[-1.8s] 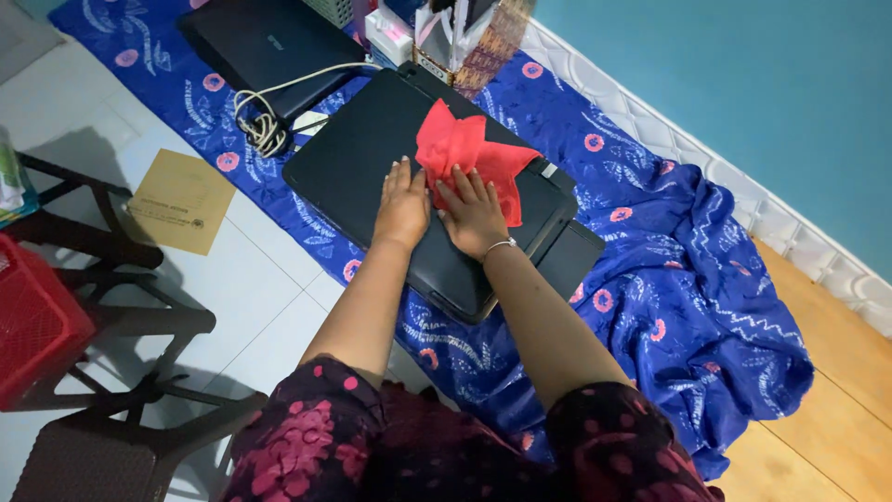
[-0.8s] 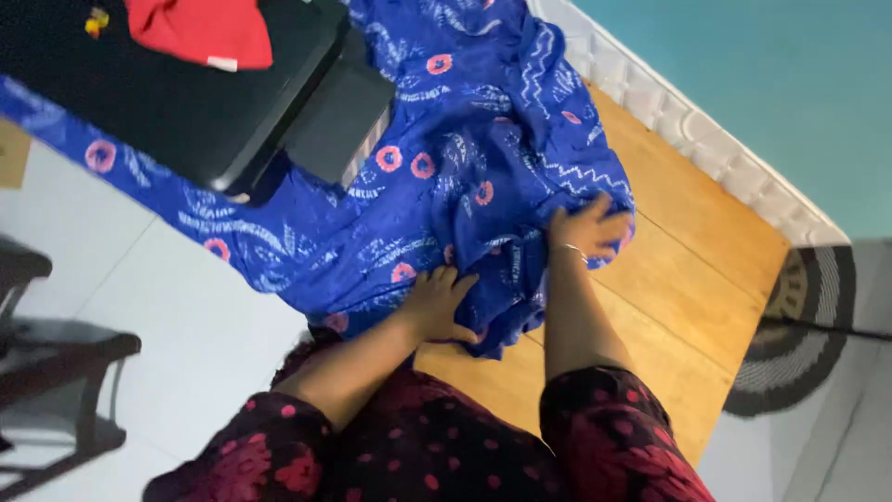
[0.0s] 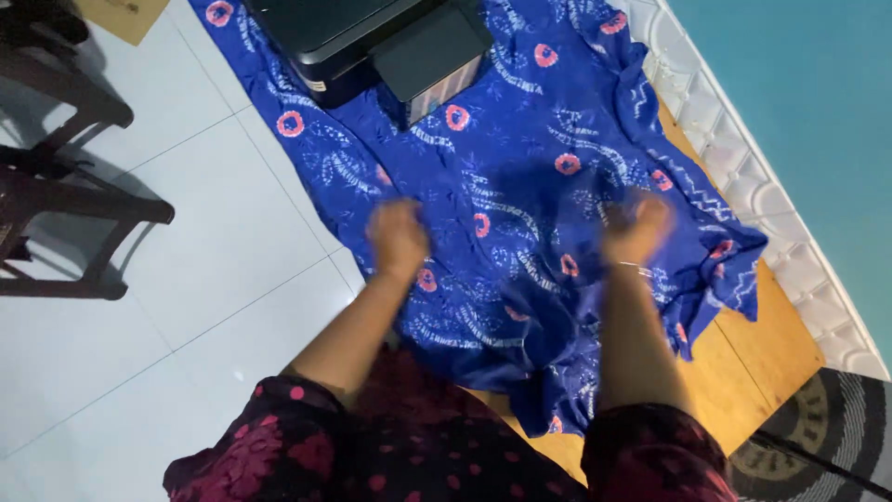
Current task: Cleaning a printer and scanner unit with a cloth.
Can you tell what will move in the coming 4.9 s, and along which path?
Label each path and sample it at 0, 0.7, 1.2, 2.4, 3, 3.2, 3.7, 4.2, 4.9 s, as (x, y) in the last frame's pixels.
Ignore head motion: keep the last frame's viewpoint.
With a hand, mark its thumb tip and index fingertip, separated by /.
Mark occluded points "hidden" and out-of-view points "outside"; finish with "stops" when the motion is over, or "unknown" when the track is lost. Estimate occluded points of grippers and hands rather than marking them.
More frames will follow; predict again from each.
blue patterned tablecloth: (516, 209) (509, 211) (506, 229) (528, 289) (538, 264) (549, 261) (551, 268) (627, 285) (629, 255)
left hand: (417, 233)/(417, 212) (349, 290)/(343, 294) (425, 330)/(417, 332) (538, 456)/(522, 422) (590, 437)/(582, 427) (597, 454)/(594, 441) (469, 420)/(463, 422) (471, 431)/(472, 425) (503, 431)/(511, 415)
right hand: (616, 215)/(635, 204) (393, 310)/(406, 308) (496, 291)/(521, 277) (649, 340)/(668, 336) (722, 282)/(718, 272) (812, 329)/(814, 333) (751, 297)/(779, 291) (867, 342)/(883, 352) (823, 270)/(801, 280)

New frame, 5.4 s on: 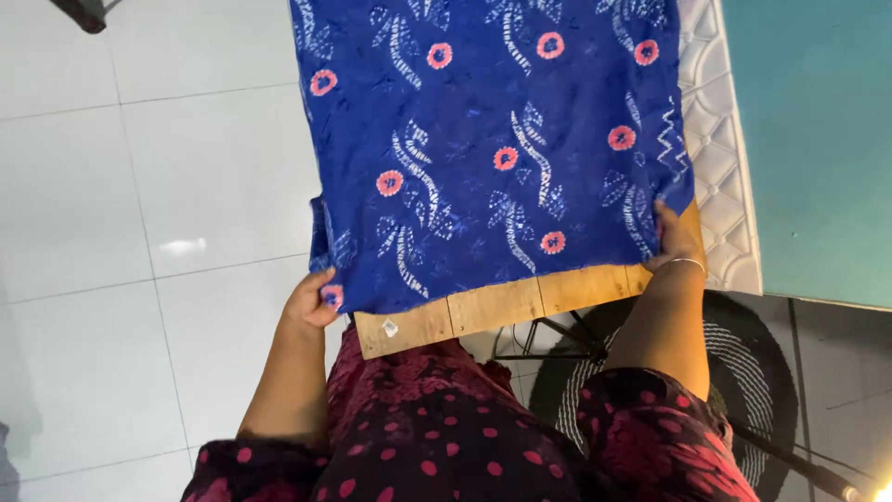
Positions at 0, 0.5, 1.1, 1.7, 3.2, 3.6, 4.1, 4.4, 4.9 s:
blue patterned tablecloth: (495, 146) (454, 153) (494, 141) (462, 161) (416, 155) (413, 153) (413, 178) (396, 182) (415, 182)
left hand: (328, 268)/(342, 258) (329, 263)/(347, 256) (357, 295)/(325, 283) (422, 334)/(418, 299) (413, 355)/(414, 350) (413, 361)/(413, 355) (412, 366)/(408, 359) (420, 366)/(410, 357) (365, 300)/(355, 288)
right hand: (657, 202)/(640, 203) (616, 210)/(612, 203) (698, 222)/(699, 215) (643, 245)/(639, 243) (625, 271)/(622, 274) (626, 278)/(622, 276) (626, 262)/(634, 253) (581, 258)/(586, 245) (636, 278)/(645, 291)

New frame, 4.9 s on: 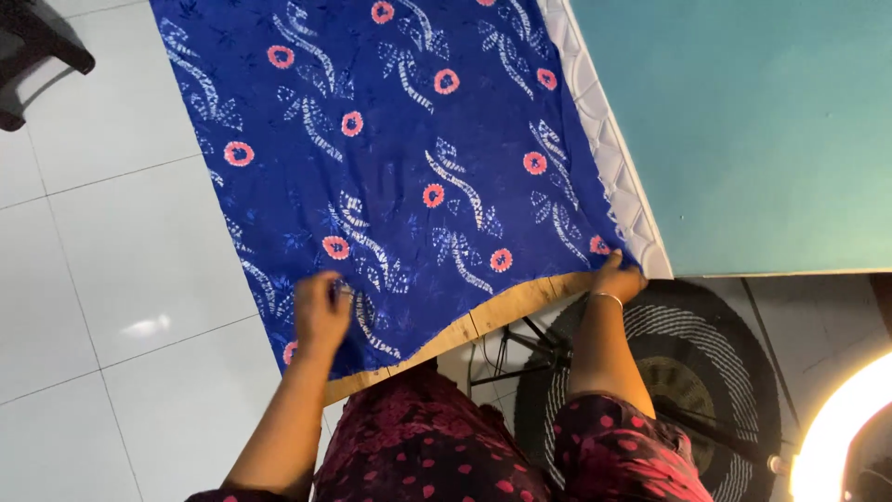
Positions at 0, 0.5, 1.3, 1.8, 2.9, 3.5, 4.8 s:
blue patterned tablecloth: (390, 167) (393, 150) (394, 156) (382, 165) (381, 163) (383, 145) (422, 140)
left hand: (347, 291)/(336, 279) (287, 254)/(248, 244) (284, 256)/(247, 246) (412, 295)/(399, 262) (460, 328)/(457, 319) (380, 276)/(381, 260) (300, 265)/(302, 267)
right hand: (618, 251)/(628, 263) (624, 249)/(595, 243) (631, 246)/(637, 260) (658, 271)/(658, 269) (616, 228)/(620, 230) (622, 252)/(631, 255) (338, 225)/(373, 195)

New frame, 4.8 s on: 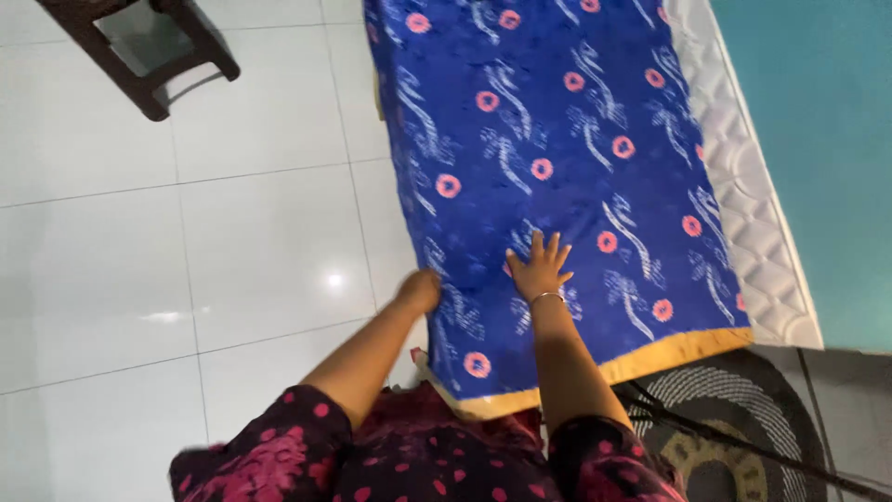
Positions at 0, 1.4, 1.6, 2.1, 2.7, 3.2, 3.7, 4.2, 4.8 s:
blue patterned tablecloth: (557, 188) (547, 150) (547, 150) (547, 150) (546, 163) (550, 159) (555, 159) stops
left hand: (439, 283)/(437, 286) outside outside outside outside outside outside outside outside
right hand: (509, 253)/(540, 231) (508, 62)/(541, 59) (520, 30)/(556, 30) outside outside outside outside outside outside

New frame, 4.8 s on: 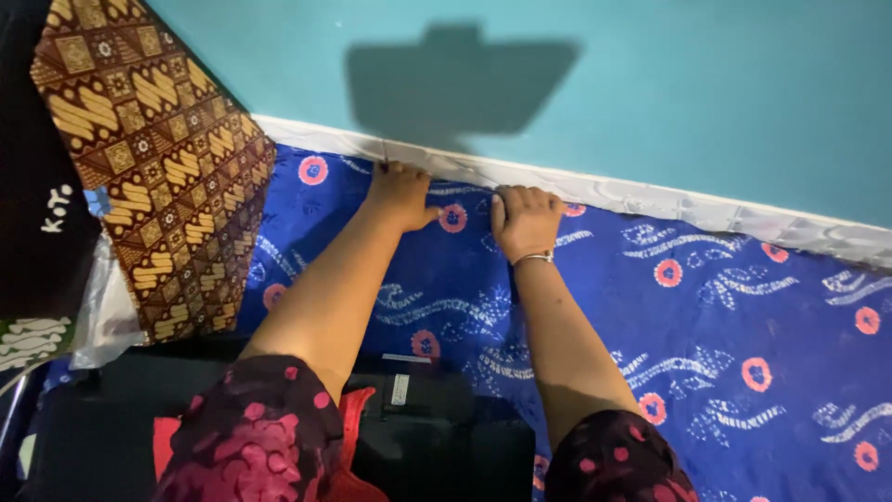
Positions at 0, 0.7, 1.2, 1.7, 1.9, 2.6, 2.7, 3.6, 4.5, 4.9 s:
blue patterned tablecloth: (620, 335) (621, 341) (621, 340) (621, 341) (622, 339) (625, 341) (625, 341) (576, 363) (584, 361) (594, 373)
left hand: (440, 214)/(426, 174) (447, 211)/(443, 197) (441, 176)/(441, 172) (440, 193)/(429, 182) (393, 179)/(372, 163) (418, 201)/(381, 159) (421, 193)/(399, 172) (467, 218)/(443, 180) (612, 411)/(604, 360) outside/(677, 494)
right hand: (498, 196)/(506, 195) (504, 199)/(513, 204) (513, 193)/(517, 195) (480, 196)/(510, 205) (481, 199)/(507, 208) (474, 206)/(502, 210) (478, 203)/(497, 204) (670, 235)/(691, 228) (735, 468)/(775, 450) outside/(767, 484)

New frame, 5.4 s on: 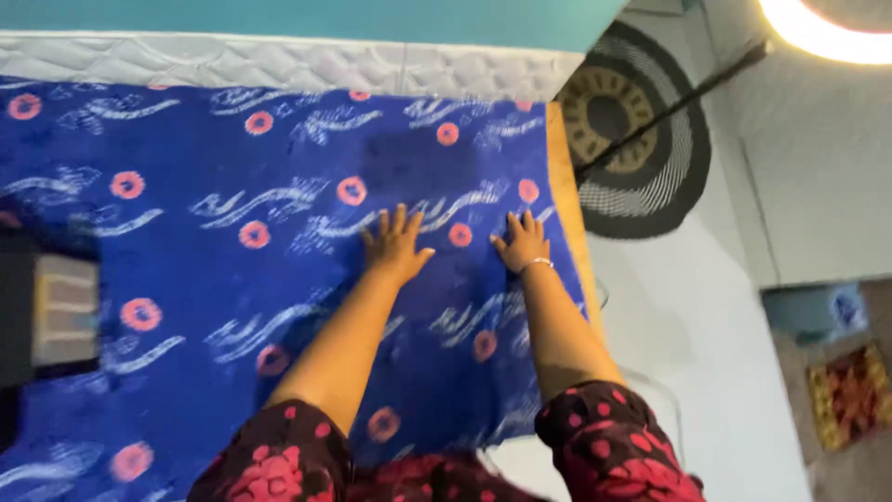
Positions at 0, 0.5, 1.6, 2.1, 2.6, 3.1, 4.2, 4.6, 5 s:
blue patterned tablecloth: (293, 265) (316, 240) (330, 266) (349, 285) (344, 311) (336, 287) (359, 311) (398, 308) (416, 302)
left hand: (427, 265)/(418, 225) (378, 182)/(344, 155) (545, 362)/(546, 314) (529, 340)/(535, 310) (407, 403)/(393, 363) (403, 418)/(387, 373) (483, 385)/(438, 363) (507, 395)/(460, 371) (518, 308)/(479, 310)
right hand: (490, 242)/(510, 214) (531, 133)/(561, 128) (532, 206)/(553, 184) (551, 273)/(574, 255) (582, 360)/(591, 369) (576, 328)/(598, 324) (477, 267)/(479, 228) (485, 284)/(481, 246) (510, 260)/(488, 243)

